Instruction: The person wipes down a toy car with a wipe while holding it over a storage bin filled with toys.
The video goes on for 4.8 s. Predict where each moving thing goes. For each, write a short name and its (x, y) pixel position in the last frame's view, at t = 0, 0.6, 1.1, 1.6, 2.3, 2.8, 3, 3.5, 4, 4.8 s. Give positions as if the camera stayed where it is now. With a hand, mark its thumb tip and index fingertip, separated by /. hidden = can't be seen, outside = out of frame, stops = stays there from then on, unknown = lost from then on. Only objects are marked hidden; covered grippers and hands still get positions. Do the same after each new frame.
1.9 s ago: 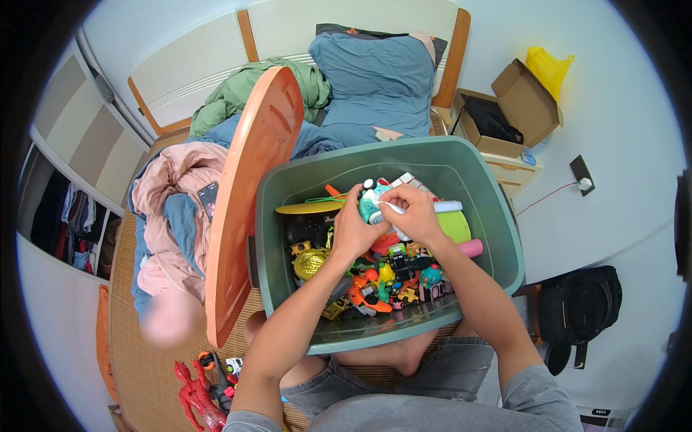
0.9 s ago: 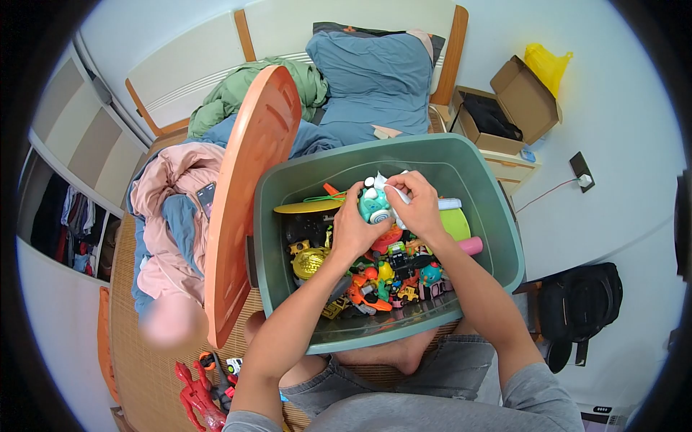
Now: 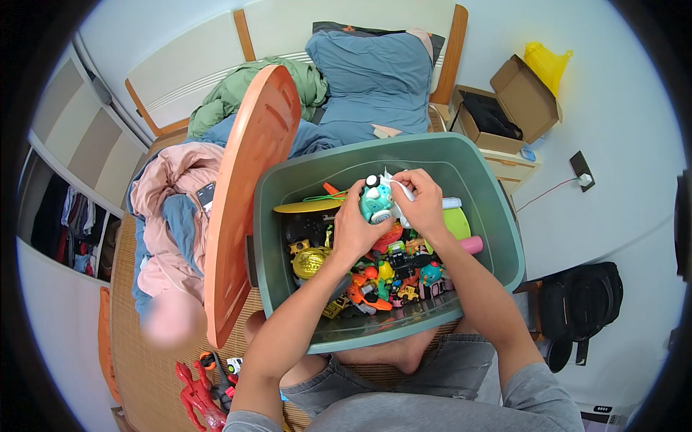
white wipe: (401, 195) (396, 198) (395, 200) (396, 200) (394, 204) stops
right hand: (393, 187)/(396, 181) (388, 194)/(390, 187) (386, 197)/(387, 191) (387, 194)/(388, 189) (385, 200)/(387, 194) (384, 204)/(386, 199) (381, 207)/(384, 201) (386, 199)/(388, 195) (387, 199)/(389, 193) (382, 206)/(385, 201)

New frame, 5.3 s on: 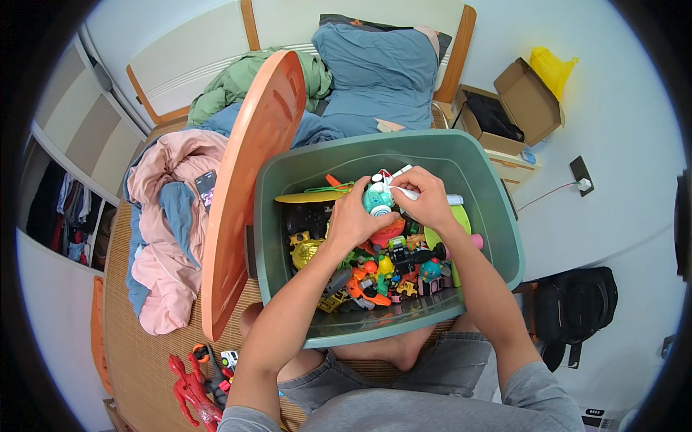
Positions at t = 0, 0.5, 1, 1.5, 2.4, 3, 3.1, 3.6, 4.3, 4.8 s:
white wipe: (405, 193) (403, 205) (403, 211) stops

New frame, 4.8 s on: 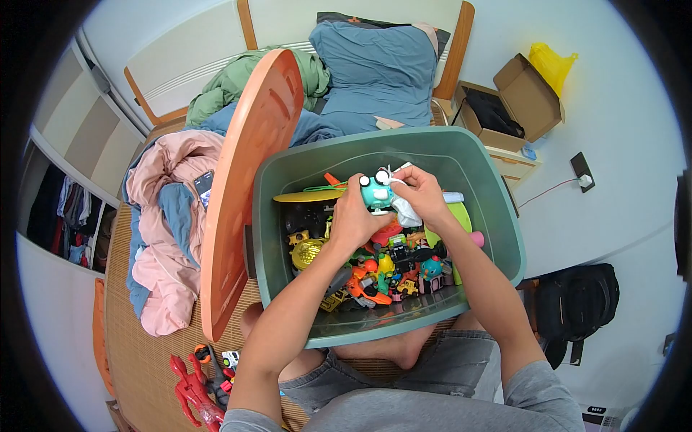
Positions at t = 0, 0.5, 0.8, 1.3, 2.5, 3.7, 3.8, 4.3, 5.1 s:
left hand: (392, 215)/(363, 177) (392, 215)/(363, 179) (390, 215)/(361, 179) (387, 210)/(362, 174) (390, 210)/(362, 172) (384, 184)/(372, 174) (385, 183)/(373, 176) (382, 183)/(371, 172) (387, 194)/(371, 177)
right hand: (391, 186)/(393, 180) (393, 186)/(393, 180) (388, 194)/(388, 186) (388, 194)/(390, 189) (389, 188)/(392, 182) (400, 171)/(392, 167) (399, 174)/(393, 169) (395, 177)/(394, 167) (402, 170)/(397, 165)

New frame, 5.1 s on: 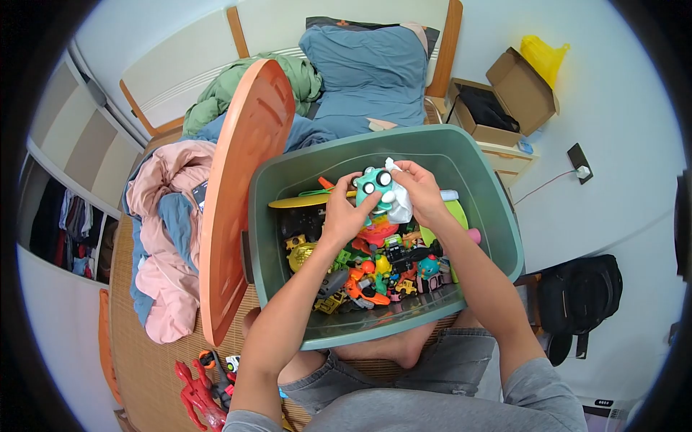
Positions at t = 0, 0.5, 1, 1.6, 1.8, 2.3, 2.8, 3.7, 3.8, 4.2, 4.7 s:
teal toy car: (374, 188) (372, 192) (371, 193) (373, 199) (376, 198) (383, 201) stops
white wipe: (399, 201) (399, 195) (396, 192) (395, 186) (399, 196) (406, 211) stops
left hand: (378, 196)/(362, 179) (378, 206)/(363, 176) (376, 208)/(364, 179) (382, 216)/(366, 177) (381, 217)/(368, 175) (383, 219)/(374, 180) (388, 213)/(370, 180) (386, 222)/(378, 183) (386, 224)/(376, 183) (385, 224)/(376, 182) (387, 219)/(371, 180)
right hand: (392, 171)/(388, 166) (385, 181)/(381, 175) (384, 184)/(382, 178) (382, 182)/(377, 176) (384, 177)/(377, 174) stops

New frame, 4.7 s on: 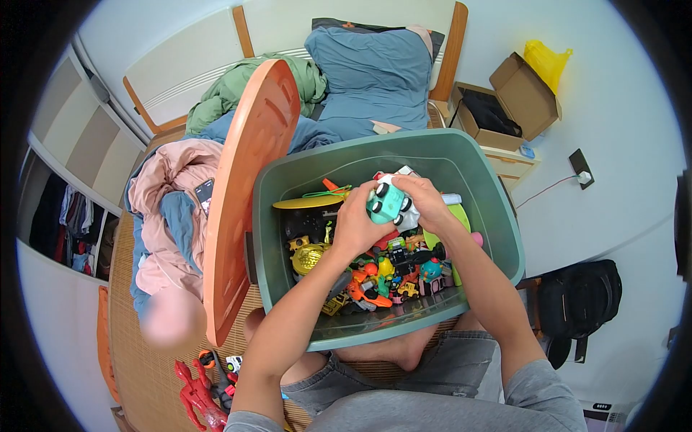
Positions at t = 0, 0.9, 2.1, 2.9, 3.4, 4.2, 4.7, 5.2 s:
teal toy car: (387, 203) (389, 203) (369, 189) stops
white wipe: (409, 217) (410, 217) (402, 188) (397, 191) (398, 194) (397, 194) (393, 192) (406, 206)
left hand: (392, 222)/(376, 183) (393, 224)/(380, 176) (372, 183)/(378, 192) (376, 187)/(374, 190) (381, 185)/(376, 189) (376, 186)/(374, 188) (375, 188)/(372, 189) (381, 193)/(371, 190)
right hand: (394, 179)/(380, 179) (395, 178)/(383, 182) (396, 178)/(392, 172) (388, 189)/(385, 184) (386, 197)/(384, 185) (385, 197)/(383, 184) (388, 191)/(388, 177) (400, 322)/(378, 305)

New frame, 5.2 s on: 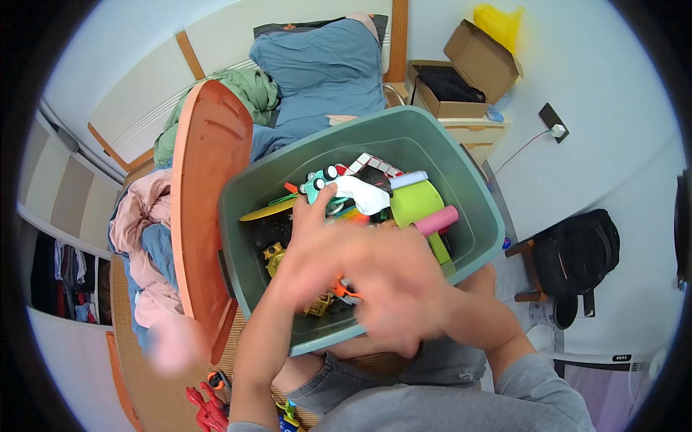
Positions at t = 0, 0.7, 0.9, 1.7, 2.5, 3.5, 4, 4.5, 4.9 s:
right hand: (323, 320)/(289, 305) outside outside (336, 182)/(328, 163) (343, 165)/(338, 165) stops

